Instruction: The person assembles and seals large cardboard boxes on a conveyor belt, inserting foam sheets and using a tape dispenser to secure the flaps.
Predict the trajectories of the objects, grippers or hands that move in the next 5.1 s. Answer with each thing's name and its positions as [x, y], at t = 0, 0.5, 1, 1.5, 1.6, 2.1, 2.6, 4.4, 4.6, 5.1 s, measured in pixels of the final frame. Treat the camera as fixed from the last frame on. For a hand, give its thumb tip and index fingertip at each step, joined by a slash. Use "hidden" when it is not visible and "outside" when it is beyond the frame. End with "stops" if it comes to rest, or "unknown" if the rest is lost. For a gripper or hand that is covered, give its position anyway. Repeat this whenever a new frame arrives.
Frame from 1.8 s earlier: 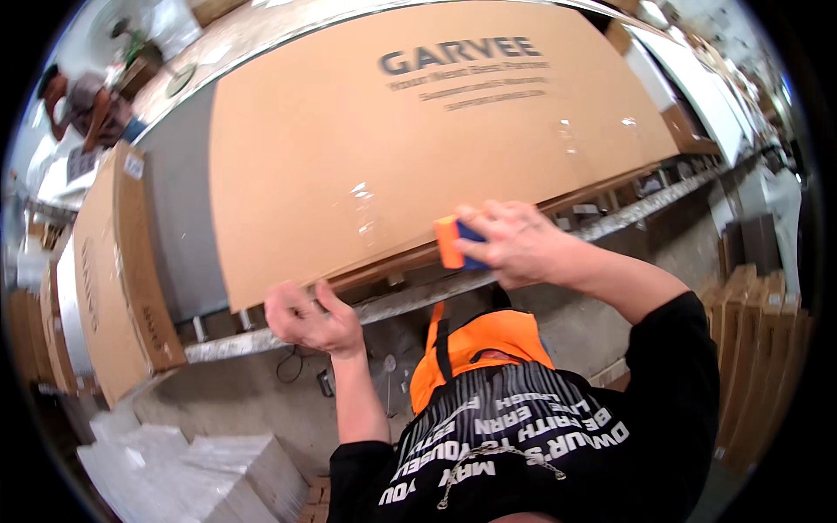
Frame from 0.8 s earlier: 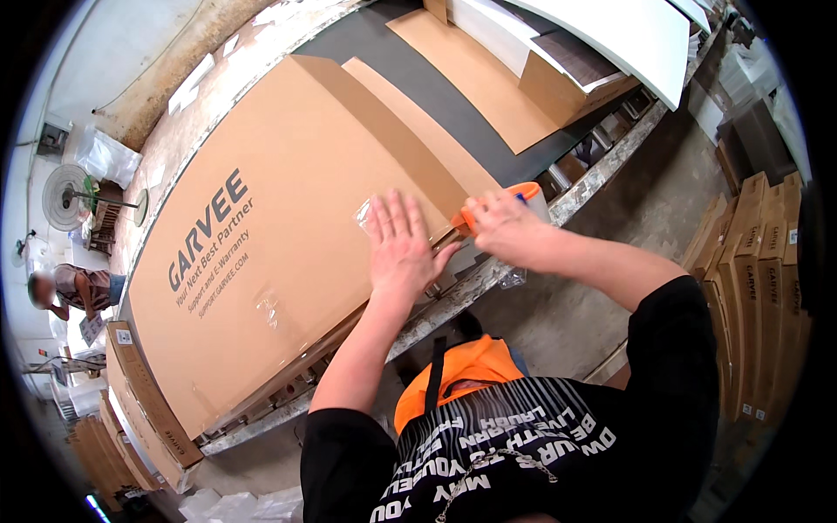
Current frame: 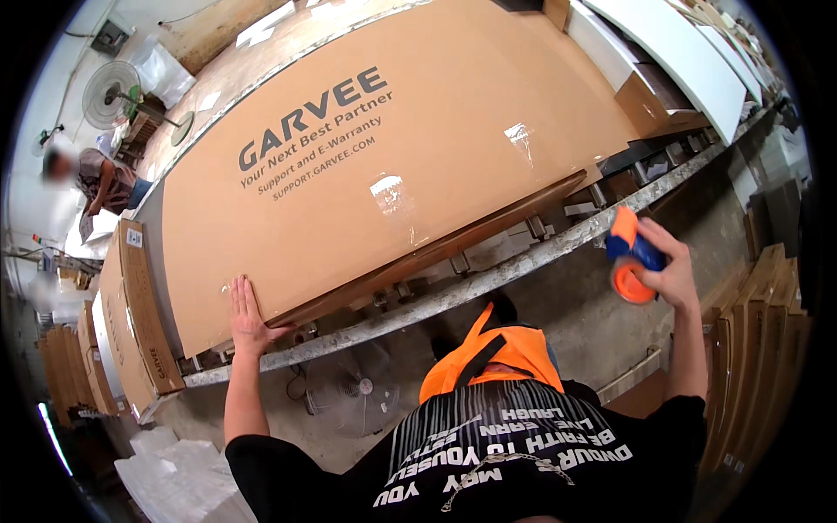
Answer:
large GARVEE cardboard box: [366, 177] [385, 132] [335, 176] [336, 197] [336, 196] [362, 177] [365, 202] [403, 269] [405, 261] [341, 239]
orange and blue tape dispenser: [633, 258] [414, 129] [402, 172] [402, 172] [402, 172] [402, 172] [402, 172] [402, 172] [402, 172] [283, 255]
left hand: [290, 327]/[245, 281] [438, 227]/[405, 197] [431, 241]/[392, 222] [400, 258]/[371, 234] [381, 266]/[355, 243] [370, 303]/[337, 283] [392, 351]/[354, 326] [377, 386]/[346, 364] [425, 378]/[389, 345] [468, 324]/[456, 276]
right hand: [643, 274]/[640, 225] [424, 97]/[423, 102] [418, 16]/[424, 12] [445, 25]/[448, 22] [459, 29]/[464, 28] [555, 91]/[557, 96] [553, 115]/[558, 114] [571, 305]/[552, 298] [535, 257]/[523, 261] [263, 307]/[310, 271]

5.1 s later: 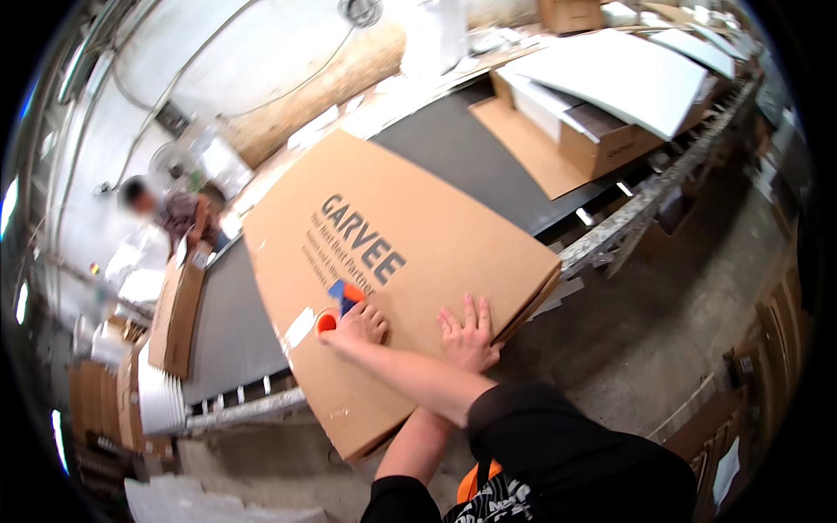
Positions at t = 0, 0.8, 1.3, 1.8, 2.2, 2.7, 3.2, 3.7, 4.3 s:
large GARVEE cardboard box: [386, 275] [383, 289] [392, 294] [359, 327] [344, 328] [341, 331] [317, 337] [317, 354] [311, 353]
orange and blue tape dispenser: [339, 309] [525, 209] [507, 298] [481, 386] [489, 472] [463, 420] [369, 332] [459, 427] [452, 351]
left hand: [499, 347]/[481, 300] [493, 346]/[484, 298] [489, 354]/[479, 306] [370, 451]/[338, 421] [379, 444]/[349, 418] [367, 447]/[337, 423] [370, 443]/[336, 422] [364, 447]/[333, 428] [356, 448]/[325, 428]
right hand: [318, 331]/[361, 308] [512, 222]/[505, 192] [537, 351]/[543, 343] [435, 430]/[423, 406] [433, 490]/[445, 476] [394, 461]/[389, 451] [311, 418]/[298, 386] [400, 484]/[400, 463] [300, 467]/[268, 450]

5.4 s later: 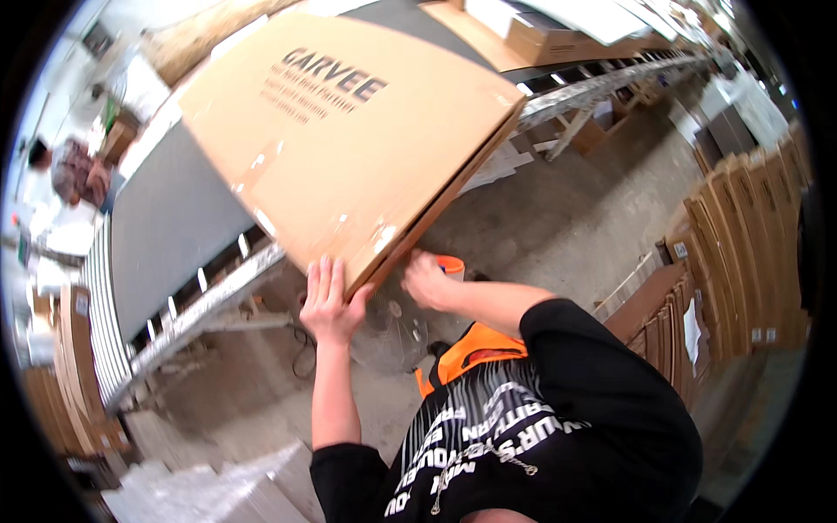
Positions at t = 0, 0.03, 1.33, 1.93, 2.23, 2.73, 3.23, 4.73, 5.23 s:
large GARVEE cardboard box: [347, 144] [342, 141] [399, 97] [361, 131] [333, 157] [342, 174] [330, 180] [317, 167] [390, 118]
orange and blue tape dispenser: [445, 269] [445, 270] [457, 232] [419, 260] [331, 337] [266, 298] [355, 309] [392, 364] [506, 243]
left hand: [366, 285]/[338, 264] [361, 287]/[332, 267] [427, 226]/[407, 195] [480, 174]/[482, 164] [379, 265]/[381, 256] [324, 320]/[365, 276] [361, 263]/[362, 211] [324, 325]/[335, 300] [454, 158]/[445, 124]
right hand: [425, 295]/[423, 285] [426, 296]/[422, 285] [485, 197]/[488, 174] [444, 235]/[453, 210] [335, 346]/[356, 311] [269, 302]/[279, 292] [362, 326]/[379, 292] [404, 375]/[397, 352] [524, 224]/[525, 207]

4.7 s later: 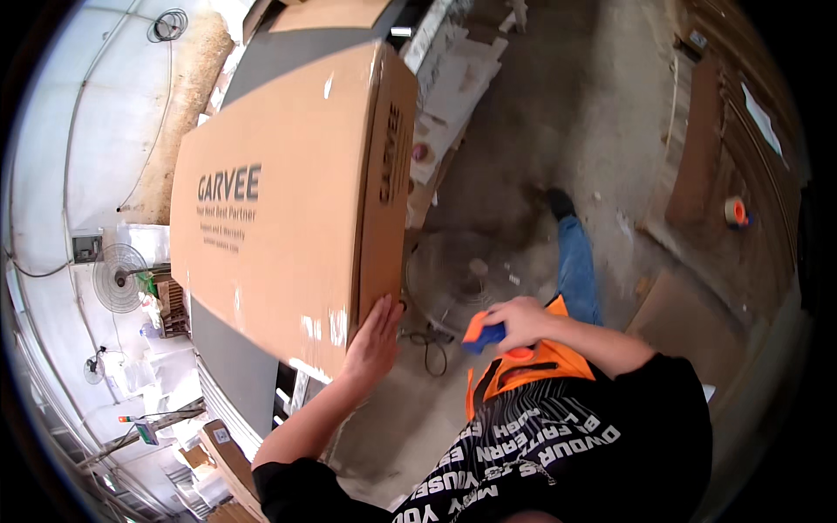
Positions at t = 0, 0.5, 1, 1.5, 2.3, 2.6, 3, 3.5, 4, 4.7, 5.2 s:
large GARVEE cardboard box: [288, 216] [293, 131] [272, 122] [274, 154] [248, 216] [224, 165] [216, 219] [233, 209] [221, 204] [286, 254] [300, 230]
orange and blue tape dispenser: [492, 335] [531, 159] [447, 171] [456, 295] [403, 178] [259, 82] [294, 181] [272, 138] stops
left hand: [394, 345]/[391, 316] [394, 106]/[364, 82] [364, 112]/[326, 106] [342, 127]/[312, 125] [334, 402]/[359, 410] [389, 152]/[381, 181] [295, 295]/[296, 300] [272, 399]/[281, 396] [348, 373]/[351, 368] [271, 390]/[268, 406] [248, 373]/[260, 385]
right hand: [500, 349]/[483, 328] [529, 113]/[519, 95] [430, 107]/[404, 121] [481, 249]/[423, 257] [375, 134]/[352, 107] [236, 66]/[234, 70] [235, 164]/[228, 186] [330, 93]/[316, 74] [258, 62]/[253, 59] [255, 161]/[224, 141] [264, 174]/[225, 155]

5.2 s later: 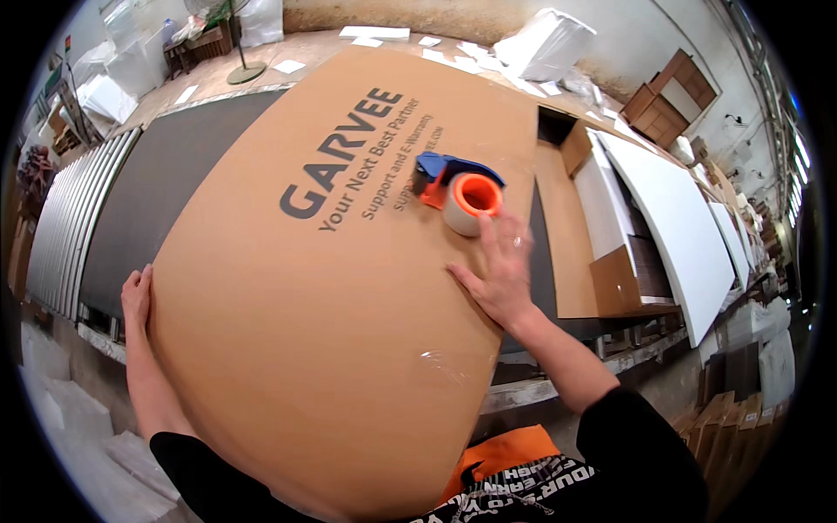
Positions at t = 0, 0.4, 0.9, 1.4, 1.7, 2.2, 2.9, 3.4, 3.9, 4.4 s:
large GARVEE cardboard box: [353, 268] [358, 259] [399, 306] [431, 370] [406, 385] [462, 377] [431, 336] [394, 330] [415, 333] [409, 353]
orange and blue tape dispenser: [460, 191] [440, 191] [504, 396] [504, 396] [504, 396] [504, 396] [504, 396] [458, 385] [568, 399] [469, 445]
left hand: [146, 265]/[139, 288] [143, 289]/[141, 311] [201, 390]/[205, 411] [244, 418]/[249, 432] [199, 389]/[202, 395] [396, 447]/[402, 423] [440, 470]/[448, 428] [444, 449]/[475, 415] [450, 437]/[484, 403] [438, 440]/[472, 409]
right hand: [461, 268]/[489, 213] [448, 237]/[451, 204] [479, 409]/[534, 367] [588, 354]/[600, 349] [545, 429]/[559, 424] [537, 438]/[572, 418] [530, 405]/[521, 389] [483, 366]/[481, 356] [574, 414]/[581, 388] [452, 461]/[462, 444]

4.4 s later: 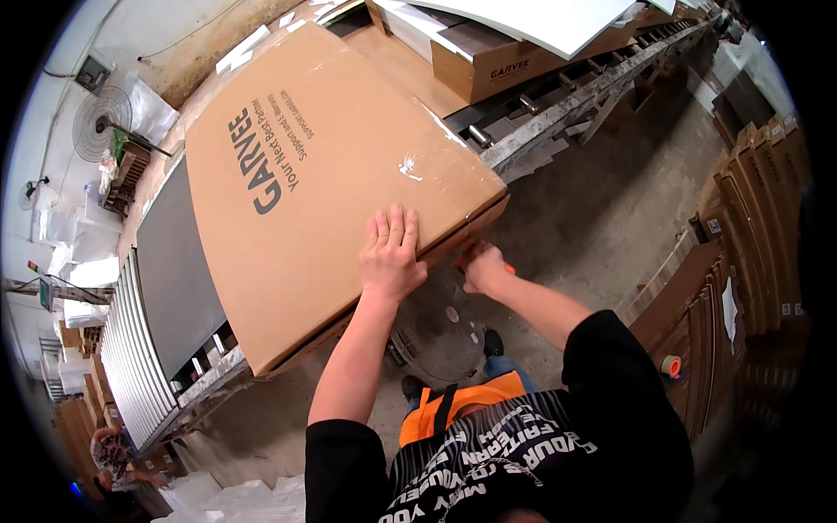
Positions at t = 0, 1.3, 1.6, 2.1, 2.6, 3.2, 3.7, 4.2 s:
large GARVEE cardboard box: [327, 196] [299, 224] [310, 207] [321, 195] [317, 205] [275, 258] [275, 272] [267, 293]
orange and blue tape dispenser: [481, 261] [420, 359] [503, 289] [501, 300] [420, 284] [261, 396] [236, 392] [227, 400]
left hand: [418, 256]/[412, 210] [296, 346]/[252, 304] [365, 322]/[334, 267] [415, 263]/[390, 215] [460, 237]/[459, 226] [300, 353]/[310, 342] [246, 372]/[265, 375] [250, 370]/[264, 372]
right hand: [476, 283]/[476, 265] [395, 373]/[394, 363] [509, 290]/[501, 259] [508, 294]/[486, 271] [429, 285]/[443, 257] [260, 405]/[280, 383] [231, 393]/[243, 375] [223, 405]/[237, 387]

